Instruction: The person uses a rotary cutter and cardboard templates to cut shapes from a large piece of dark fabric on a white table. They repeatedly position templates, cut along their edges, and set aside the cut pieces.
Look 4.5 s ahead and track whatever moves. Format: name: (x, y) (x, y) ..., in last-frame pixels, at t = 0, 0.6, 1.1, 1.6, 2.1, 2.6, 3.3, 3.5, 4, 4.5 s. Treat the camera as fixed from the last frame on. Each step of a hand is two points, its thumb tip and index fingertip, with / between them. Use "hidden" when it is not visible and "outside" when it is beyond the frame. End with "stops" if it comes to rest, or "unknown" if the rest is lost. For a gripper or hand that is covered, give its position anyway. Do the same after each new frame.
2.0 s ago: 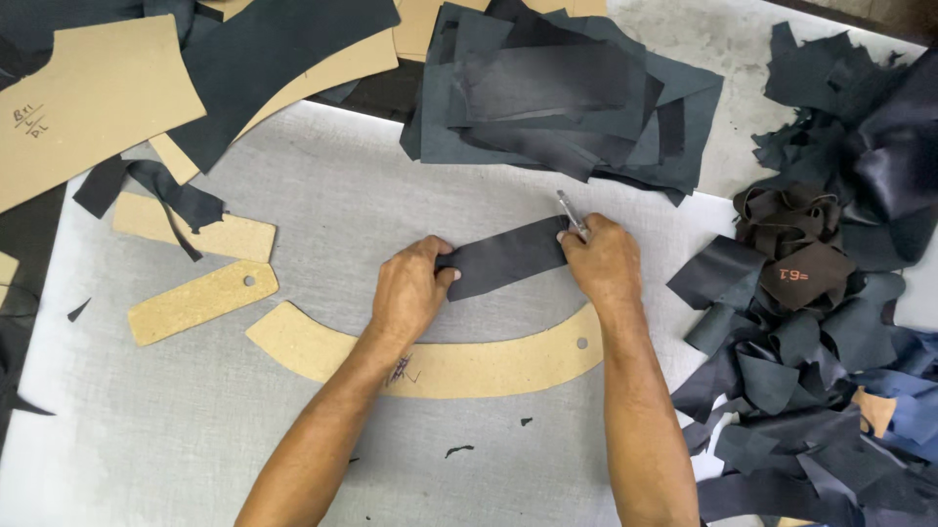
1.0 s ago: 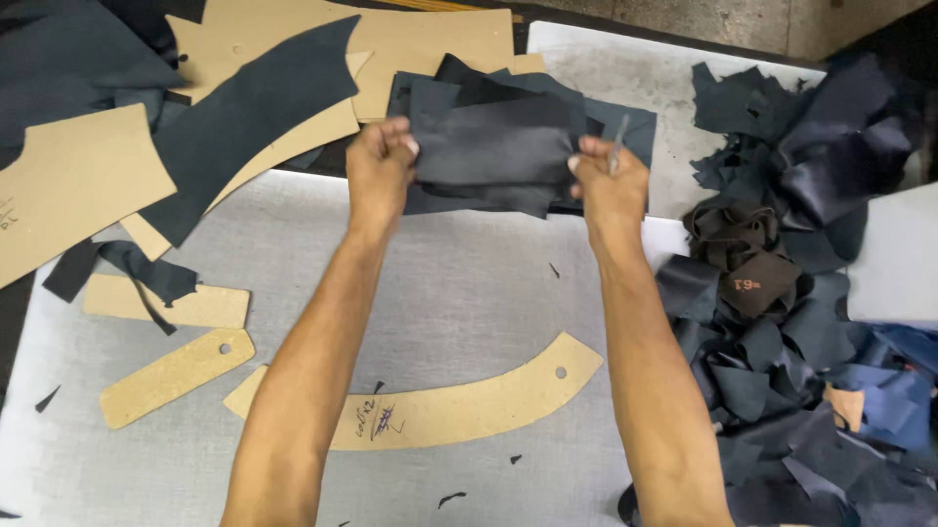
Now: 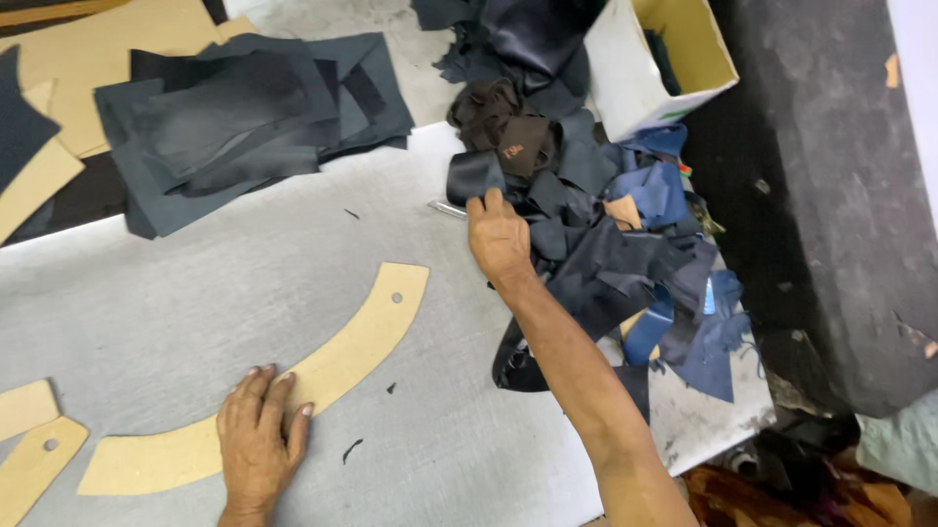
long curved cardboard template: (286, 407) (290, 377) (169, 470) outside (177, 494) (315, 249) (344, 193) stops
metal cutting knife: (451, 209) (550, 342) (566, 313) (482, 346) (393, 382) (569, 261) (547, 442) (547, 429) (629, 314) (613, 161)
small black leather scrap: hidden hidden hidden hidden hidden hidden hidden hidden (405, 231) (452, 281)
jagged black leather scrap: hidden hidden hidden hidden hidden hidden (574, 232) (569, 244) (459, 188) (470, 184)
glossy dark leather strip: (473, 176) (686, 177) (686, 177) (686, 177) (686, 177) (686, 177) (686, 177) (686, 177) (686, 177) (686, 161)
long black leather scrap: hidden hidden hidden hidden hidden hidden (554, 381) (542, 382) (583, 336) (583, 336)
left hand: (309, 410)/(289, 379) (318, 399)/(284, 353) (172, 460)/(130, 434) outside/(275, 517) (204, 503)/(142, 447) (386, 272)/(359, 184) (536, 266)/(514, 258) (565, 269)/(538, 261) (424, 238)/(420, 236) (447, 295)/(440, 280)
right hand: (474, 221)/(473, 208) (561, 350)/(558, 315) (589, 312)/(587, 304) unknown

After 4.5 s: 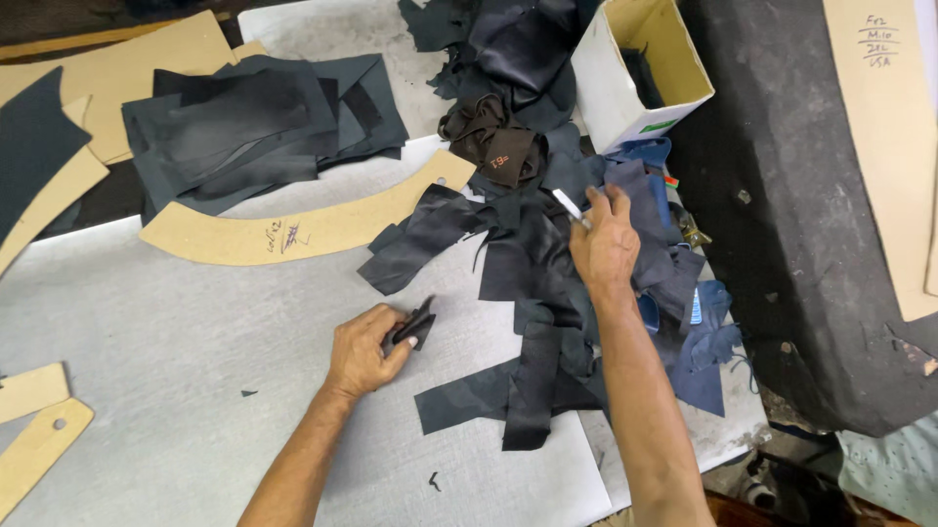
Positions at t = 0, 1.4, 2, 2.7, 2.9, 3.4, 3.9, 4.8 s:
metal cutting knife: (572, 209) hidden (645, 290) (565, 421) (487, 509) (572, 384) (476, 387) (318, 392)
small black leather scrap: (413, 325) (429, 340) (432, 345) (423, 306) (427, 307) hidden hidden hidden
jagged black leather scrap: (421, 237) (421, 237) (421, 237) (421, 237) (432, 240) (484, 266) hidden hidden
glossy dark leather strip: (639, 212) (607, 182) (638, 225) (638, 225) (638, 225) hidden hidden hidden
wide purple-black leather scrap: hidden (563, 240) (574, 286) (574, 271) (574, 271) (574, 271) hidden hidden
left hand: (408, 339)/(402, 324) (413, 329)/(406, 325) (414, 329)/(406, 327) (409, 305)/(399, 301) (412, 289)/(404, 281) (500, 306)/(505, 272) (428, 330)/(426, 286) outside
right hand: (575, 221)/(583, 193) (611, 192)/(612, 198) (623, 298)/(619, 294) (549, 416)/(552, 397) (497, 479)/(494, 464) (558, 389)/(570, 378) unknown

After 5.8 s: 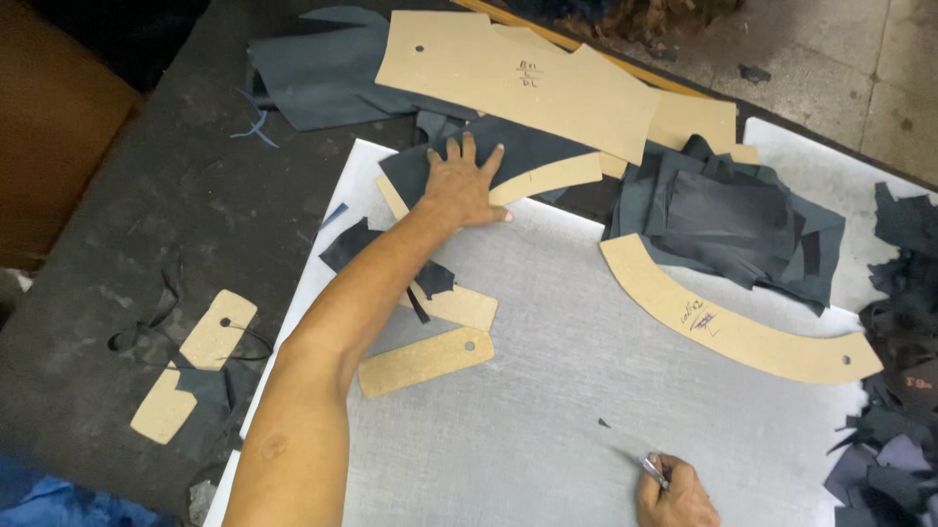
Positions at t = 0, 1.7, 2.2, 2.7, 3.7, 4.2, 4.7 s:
metal cutting knife: (654, 471) hidden hidden hidden hidden (658, 411) (334, 443)
curved dark leather panel: (491, 154) (125, 321) hidden hidden hidden hidden hidden
wide curved cardboard template: (535, 180) (137, 295) (53, 365) stops
branching dark leather offcut: (403, 263) (403, 263) (403, 263) (403, 263) (277, 457) outside hidden
small dark teal leather scrap: (202, 386) (202, 386) (94, 356) hidden hidden hidden hidden
left hand: (507, 212)/(501, 139) (192, 360)/(172, 324) (102, 362)/(96, 348) (150, 437)/(152, 397) (234, 503)/(250, 480) outside outside

